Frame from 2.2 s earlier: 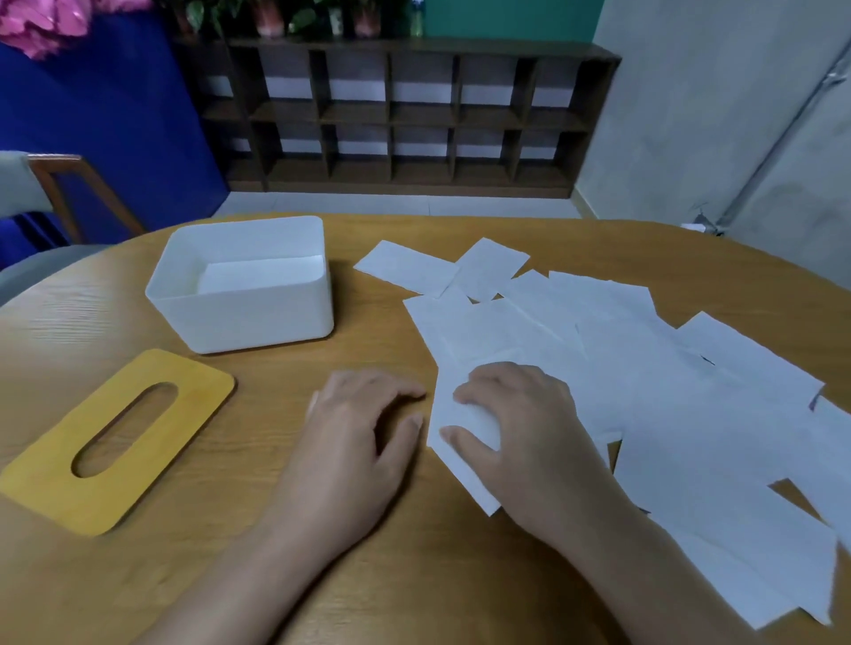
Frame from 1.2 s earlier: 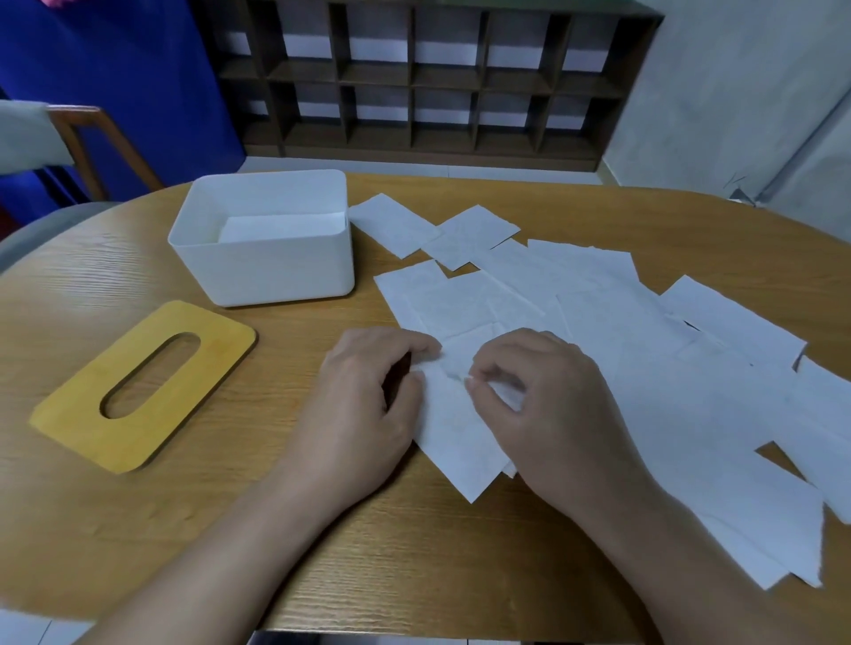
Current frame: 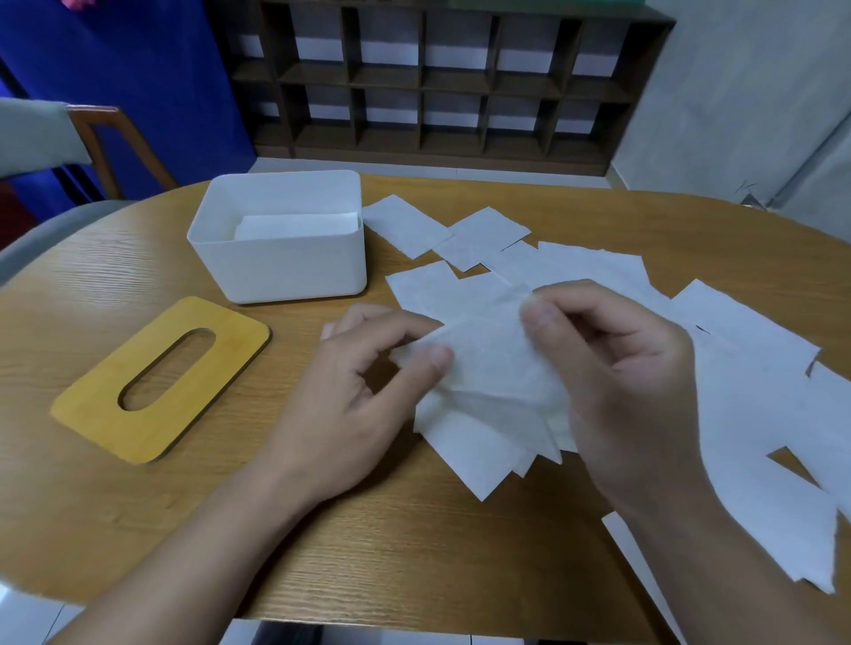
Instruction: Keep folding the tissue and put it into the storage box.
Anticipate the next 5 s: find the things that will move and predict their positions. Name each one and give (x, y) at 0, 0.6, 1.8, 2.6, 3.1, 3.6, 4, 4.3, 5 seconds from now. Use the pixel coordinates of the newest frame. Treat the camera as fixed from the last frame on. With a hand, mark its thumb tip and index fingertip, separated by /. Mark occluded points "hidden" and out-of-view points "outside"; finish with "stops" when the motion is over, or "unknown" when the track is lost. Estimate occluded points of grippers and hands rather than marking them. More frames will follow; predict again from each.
white tissue: (485, 362) (406, 454) (388, 499) hidden hidden hidden hidden hidden hidden
white tissue: (476, 450) (476, 450) (452, 408) (346, 504) (396, 515) stops
white tissue: hidden hidden hidden (450, 374) (458, 407) (459, 419) (462, 382) (458, 346) (354, 437)
left hand: (440, 350)/(445, 356) (378, 400)/(368, 406) (427, 351)/(423, 359) (338, 448)/(329, 424) (435, 426)/(433, 397) (474, 415)/(448, 398) (445, 347)/(453, 359) (413, 322)/(426, 327) (309, 395)/(327, 352)
right hand: (536, 315)/(527, 326) (472, 428)/(453, 392) (475, 380)/(483, 362) (404, 462)/(429, 439) (462, 403)/(444, 370) (468, 390)/(462, 398) (491, 352)/(472, 326) (521, 320)/(515, 309) (410, 402)/(414, 375)

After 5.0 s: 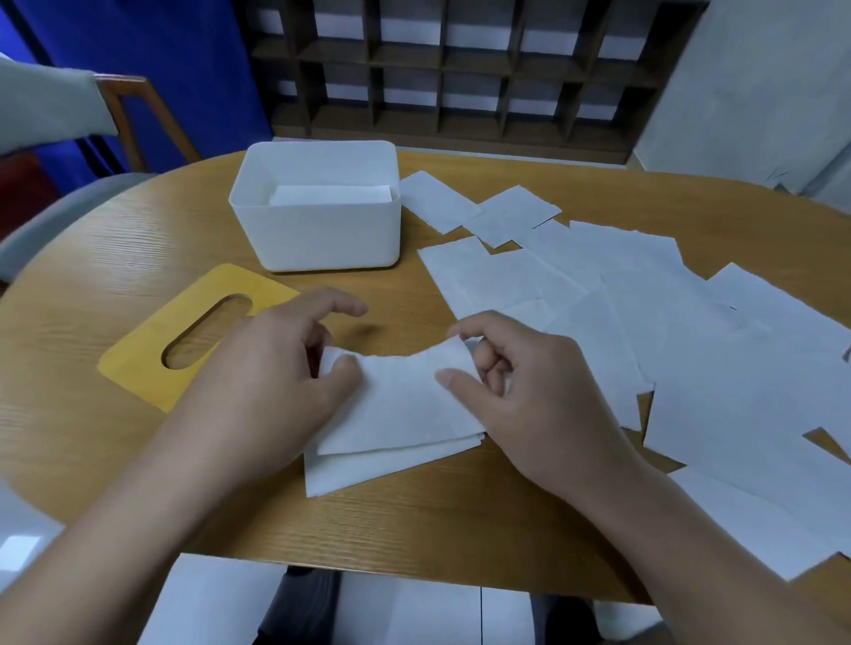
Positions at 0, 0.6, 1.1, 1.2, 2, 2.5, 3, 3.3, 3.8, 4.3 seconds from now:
white tissue: (396, 399) (393, 418) (416, 374) (434, 338) (439, 339) (438, 334) (432, 336) (431, 336) (438, 345) (423, 310)
left hand: (351, 358)/(371, 315) (416, 433)/(392, 351) (395, 366)/(378, 327) (406, 347)/(397, 303) (411, 336)/(394, 289) (404, 350)/(393, 294) (406, 349)/(375, 287) (395, 336)/(379, 288) (368, 282)/(387, 324) (367, 290)/(338, 247)
right hand: (450, 368)/(453, 342) (419, 414)/(429, 337) (448, 361)/(454, 345) (468, 336)/(478, 298) (447, 328)/(493, 263) (459, 344)/(481, 285) (450, 356)/(466, 316) (462, 343)/(465, 329) (482, 335)/(477, 322) (482, 315)/(513, 272)

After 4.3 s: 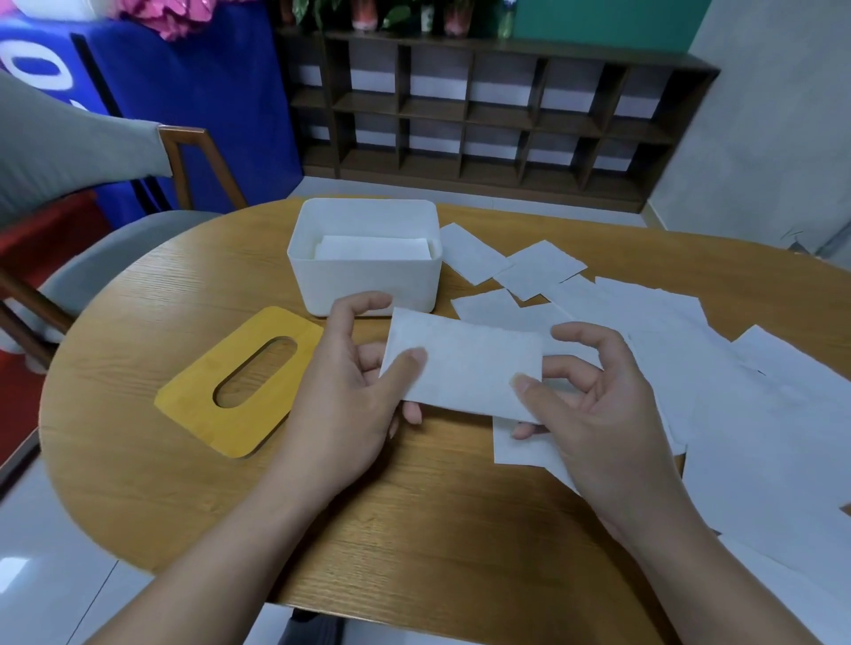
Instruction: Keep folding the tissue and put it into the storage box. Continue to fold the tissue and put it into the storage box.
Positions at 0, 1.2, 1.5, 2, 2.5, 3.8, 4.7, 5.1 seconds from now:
white tissue: (463, 364) (372, 243) (369, 251) (379, 250) stops
white tissue: (519, 446) (519, 446) (519, 446) (519, 446) (521, 408) (479, 444) (482, 462) (482, 462)
white tissue: (484, 310) (484, 310) (484, 310) (484, 310) (484, 310) (484, 310) (485, 349) (485, 367)
left hand: (414, 345)/(389, 305) (357, 243)/(341, 260) (359, 240)/(340, 242) (466, 308)/(478, 293) (468, 354)/(493, 345) (461, 420)/(461, 400) (445, 391)/(458, 342) (448, 359)/(462, 358)
right hand: (521, 375)/(551, 335) (412, 225)/(418, 252) (402, 228)/(411, 237) (489, 294)/(486, 294) (481, 415)/(493, 397) (512, 409)/(517, 381) (505, 382)/(499, 392) (503, 374)/(498, 351)

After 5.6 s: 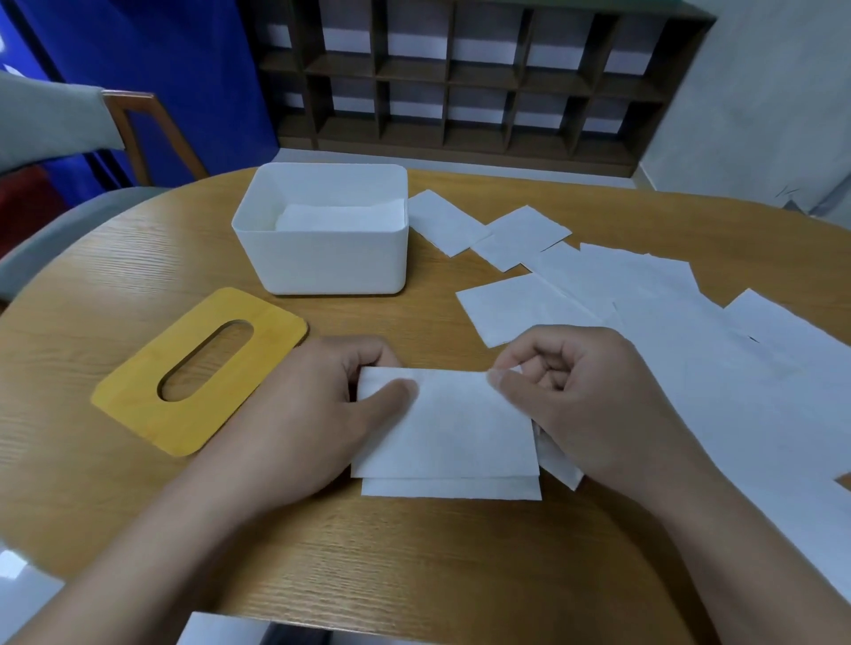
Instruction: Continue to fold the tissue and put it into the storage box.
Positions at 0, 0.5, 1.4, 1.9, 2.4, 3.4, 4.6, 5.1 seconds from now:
white tissue: (445, 423) (449, 457) (449, 457) (449, 457) (449, 457) hidden hidden hidden
white tissue: (516, 307) (516, 307) (429, 343) (442, 352) (457, 381) (452, 438) (434, 369) (439, 375)
left hand: (404, 379)/(388, 403) (410, 373)/(397, 366) (413, 371)/(407, 295) (429, 355)/(437, 345) (392, 342)/(397, 349) (446, 451)/(424, 379) (400, 372)/(385, 340) (403, 383)/(393, 353)
right hand: (501, 372)/(505, 387) (496, 364)/(496, 343) (470, 364)/(458, 375) (469, 354)/(469, 356) (516, 329)/(530, 290) (458, 446)/(457, 386) (466, 378)/(478, 349) (464, 388)/(471, 362)

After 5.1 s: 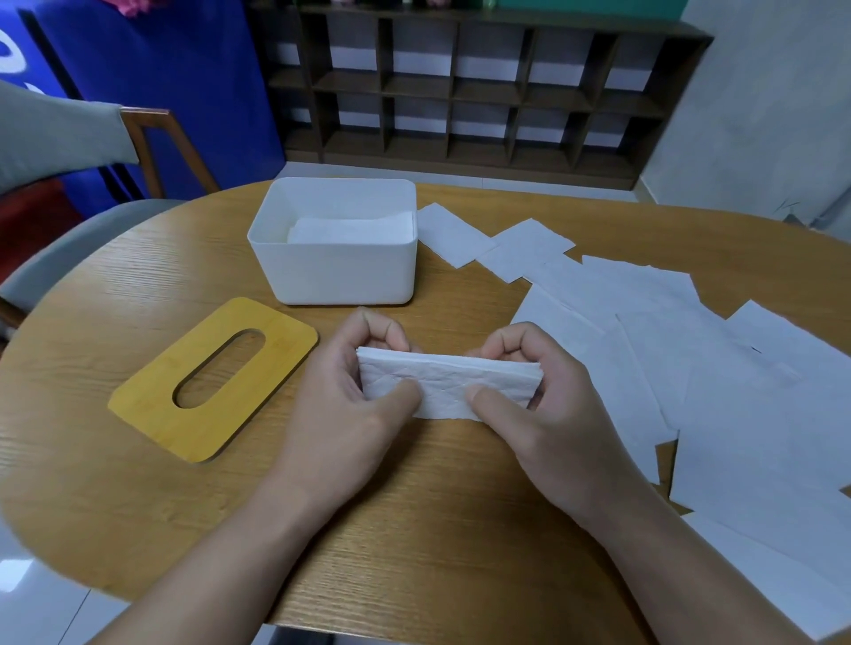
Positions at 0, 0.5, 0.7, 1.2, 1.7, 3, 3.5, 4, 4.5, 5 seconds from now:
white tissue: (448, 383) (452, 355) (439, 343) (426, 251) (345, 218) (349, 230) stops
white tissue: hidden (533, 440) (533, 440) (533, 440) (533, 440) (533, 440) (533, 440) (533, 440) (469, 570) (439, 499)
white tissue: (451, 235) (451, 235) (451, 235) (451, 235) (451, 235) (451, 235) (452, 279) (502, 353) (515, 352) (515, 352)
white tissue: (524, 249) (524, 249) (524, 249) (524, 249) (524, 249) (531, 231) (531, 270) (562, 299) stops
left hand: (414, 391)/(404, 362) (403, 357)/(374, 299) (388, 342)/(371, 322) (360, 281)/(356, 240) (327, 240)/(300, 219) (471, 351)/(472, 334) (450, 347)/(451, 323) (431, 380)/(439, 353) (418, 383)/(447, 362) (456, 357)/(476, 373)
right hand: (473, 396)/(480, 370) (504, 349)/(509, 333) (487, 367)/(526, 324) (486, 269)/(502, 259) (382, 207)/(390, 216) (450, 265)/(480, 236) (456, 325)/(471, 312) (465, 398)/(508, 398) (438, 509)/(445, 413) (466, 418)/(482, 431)

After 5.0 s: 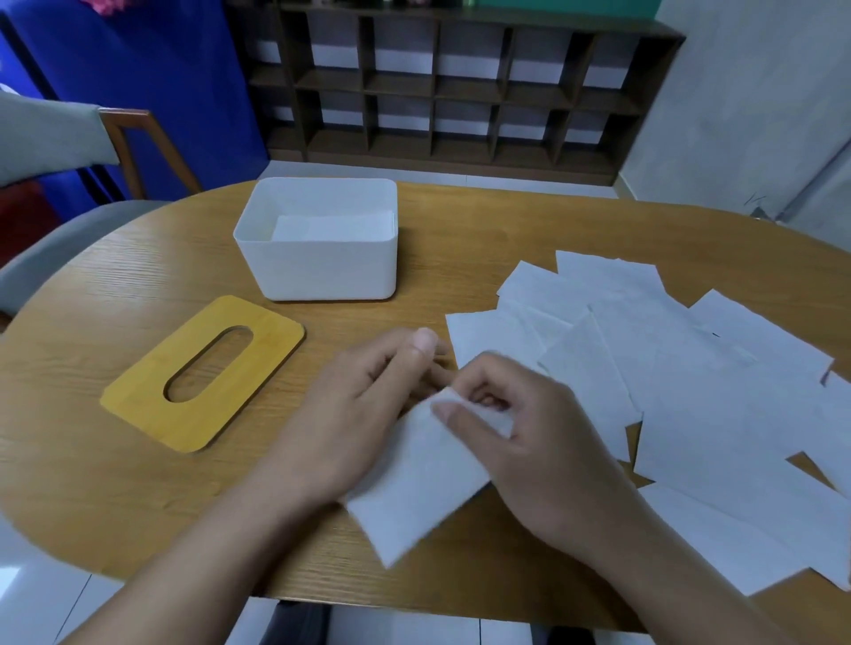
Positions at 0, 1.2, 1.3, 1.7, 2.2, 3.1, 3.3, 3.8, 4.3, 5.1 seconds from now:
white tissue: (419, 476) (418, 457) (425, 458) (473, 469) (473, 469) (473, 469) (473, 469) (473, 469) (473, 469) hidden
white tissue: (485, 336) (481, 349) (481, 351) (432, 375) (417, 400) (395, 459) (424, 465) (441, 470) (441, 470) hidden
white tissue: hidden hidden hidden (510, 412) (510, 412) (513, 415) (516, 416) (481, 396) (442, 406) (431, 456)
left hand: (432, 345)/(453, 360) (424, 405)/(431, 397) (428, 415)/(438, 401) (425, 369)/(434, 353) (394, 355)/(397, 370) (405, 411)/(400, 395) (448, 421)/(442, 394) (449, 387)/(465, 339) (425, 381)/(425, 364) (421, 480)/(411, 382)
right hand: (443, 401)/(458, 413) (478, 391)/(481, 410) (479, 389)/(486, 411) (469, 385)/(466, 399) (486, 362)/(478, 366) (483, 414)/(499, 418) (492, 405)/(501, 425) (497, 373)/(488, 383) (492, 367)/(497, 350) (445, 456)/(455, 385)

